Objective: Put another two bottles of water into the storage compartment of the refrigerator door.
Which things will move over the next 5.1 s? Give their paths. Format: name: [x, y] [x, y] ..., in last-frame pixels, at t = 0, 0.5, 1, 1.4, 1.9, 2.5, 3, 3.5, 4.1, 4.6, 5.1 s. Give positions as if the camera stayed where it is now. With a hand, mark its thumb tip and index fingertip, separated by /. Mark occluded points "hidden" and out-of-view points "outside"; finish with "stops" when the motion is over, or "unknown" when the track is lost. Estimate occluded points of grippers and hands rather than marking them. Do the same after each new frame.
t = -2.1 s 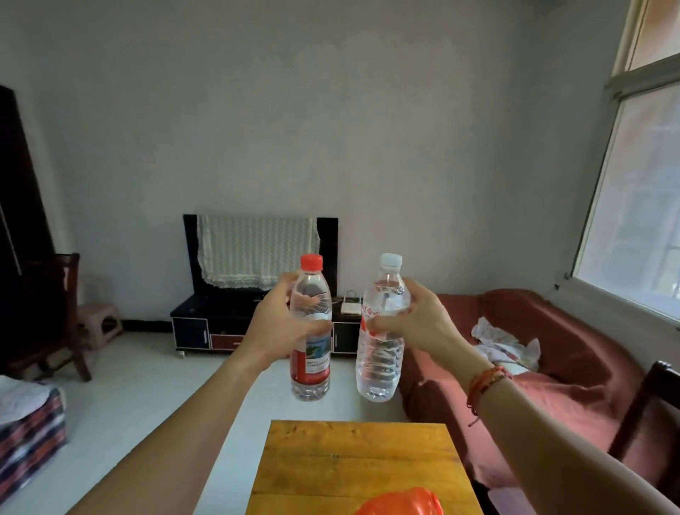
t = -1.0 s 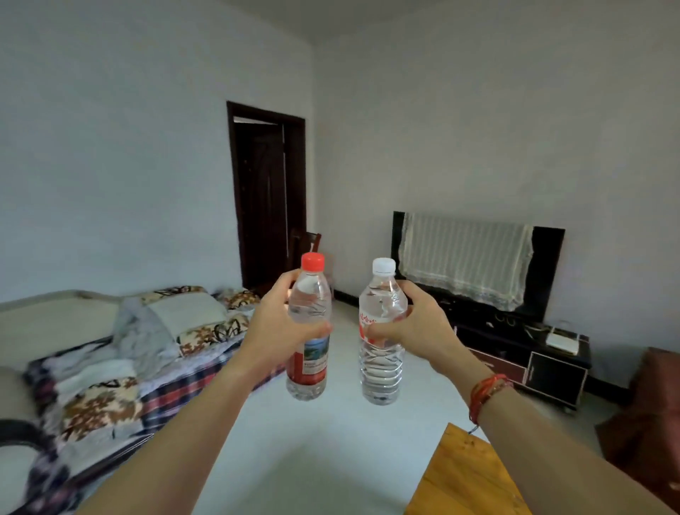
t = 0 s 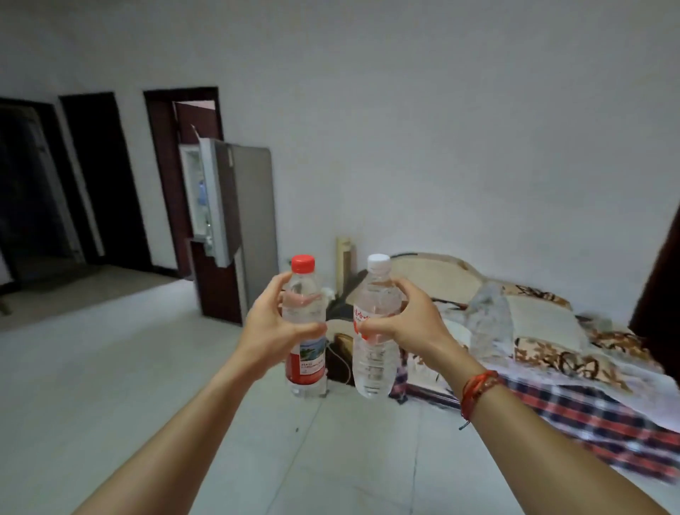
red-capped water bottle with red label: [305, 329] [82, 362] [10, 365] [26, 353] [82, 281] [83, 259] [88, 235] [110, 220] [114, 215] [120, 207] [136, 200]
white-capped clear water bottle: [376, 328] [194, 335] [134, 341] [128, 328] [144, 273] [129, 253] [125, 234] [138, 218] [139, 214] [142, 210] [155, 204]
left hand: [323, 334]/[306, 283] [119, 351]/[76, 291] [44, 355]/[4, 299] [53, 346]/[17, 296] [100, 277]/[75, 246] [96, 255]/[76, 233] [98, 233]/[86, 216] [118, 220]/[108, 206] [120, 213]/[113, 204] [126, 204]/[121, 200] [140, 197]/[137, 193]
right hand: [358, 329]/[373, 286] [178, 344]/[189, 297] [109, 349]/[126, 302] [101, 335]/[121, 293] [130, 275]/[140, 250] [118, 254]/[124, 238] [116, 234]/[123, 220] [132, 219]/[136, 209] [133, 215]/[138, 206] [136, 210]/[143, 203] [151, 203]/[156, 196]

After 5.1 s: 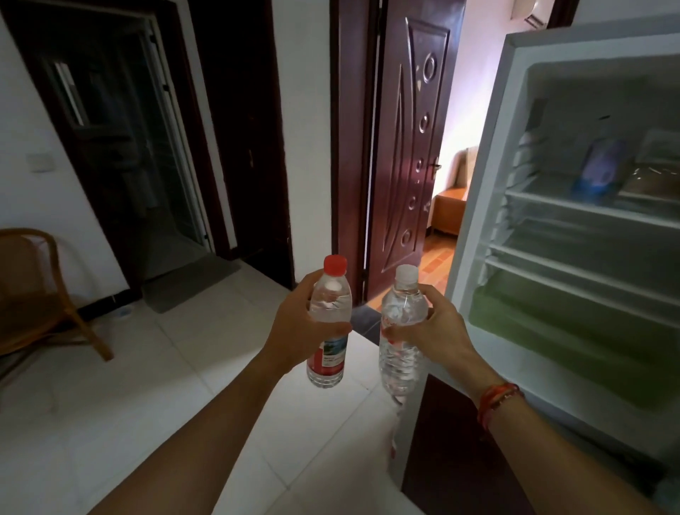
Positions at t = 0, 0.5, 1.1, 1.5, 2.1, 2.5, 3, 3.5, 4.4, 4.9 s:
red-capped water bottle with red label: [329, 324] [412, 270] [523, 281] [594, 345] outside outside outside outside outside outside
white-capped clear water bottle: [402, 336] [465, 290] [581, 323] [664, 428] outside outside outside outside outside outside
left hand: [348, 309]/[335, 280] [430, 269]/[423, 235] [529, 285]/[544, 258] [592, 350]/[618, 330] outside outside outside outside outside outside
right hand: [385, 334]/[403, 291] [449, 287]/[470, 258] [554, 304]/[613, 300] [629, 391]/outside outside outside outside outside outside outside

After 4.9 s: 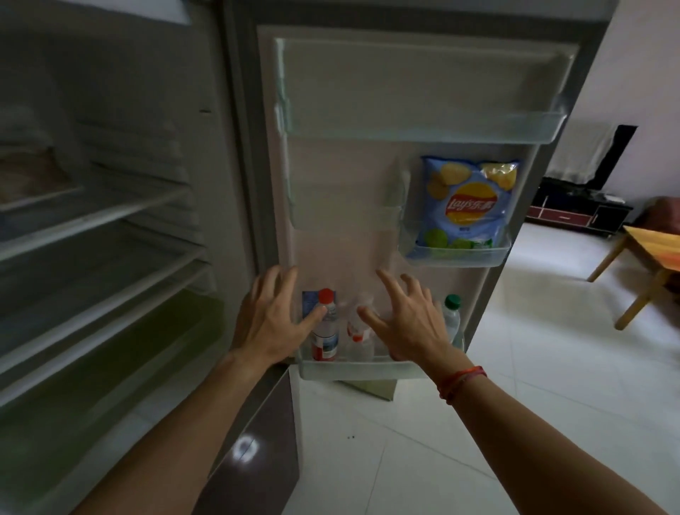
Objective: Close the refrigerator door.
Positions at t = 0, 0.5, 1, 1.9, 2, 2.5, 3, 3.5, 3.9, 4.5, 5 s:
maroon upper refrigerator door with shelves: [402, 202] [402, 202] [402, 202] [402, 202] [402, 202] [402, 202] [402, 202] [402, 202] [402, 202] [402, 202] [388, 204]
left hand: [324, 302]/[293, 268] [288, 297]/[252, 247] [144, 327]/[88, 279] outside outside outside outside [621, 404]/[532, 318] [608, 302]/[587, 245] [540, 257]/[540, 220] [540, 267]/[545, 228]
right hand: [357, 306]/[380, 265] [338, 299]/[359, 247] [205, 314]/[218, 246] [199, 437]/[198, 330] [215, 482]/[210, 363] outside outside/[462, 405] [617, 380]/[601, 307] [580, 308]/[577, 270] [505, 294]/[517, 263] [506, 305]/[522, 269]

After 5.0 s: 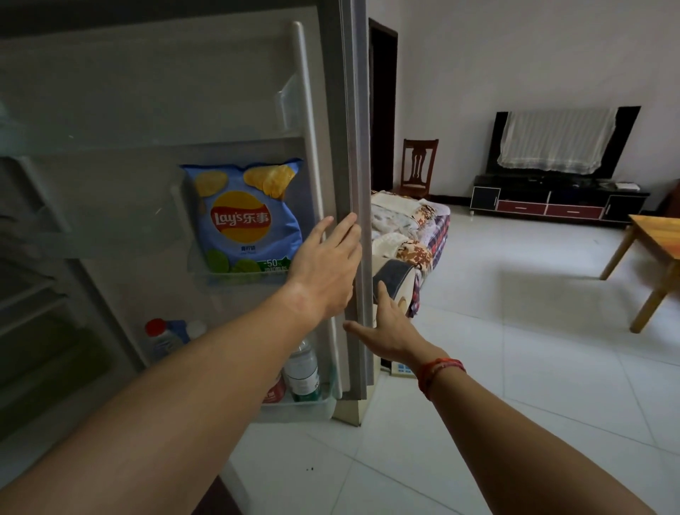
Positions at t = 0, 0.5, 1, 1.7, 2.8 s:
maroon upper refrigerator door with shelves: [191, 218] [155, 252] [30, 321] outside outside
left hand: [355, 276]/[361, 229] [315, 366]/[324, 300] outside/[136, 459] unknown
right hand: [342, 323]/[378, 278] [311, 388]/[364, 317] outside/[255, 454] outside outside

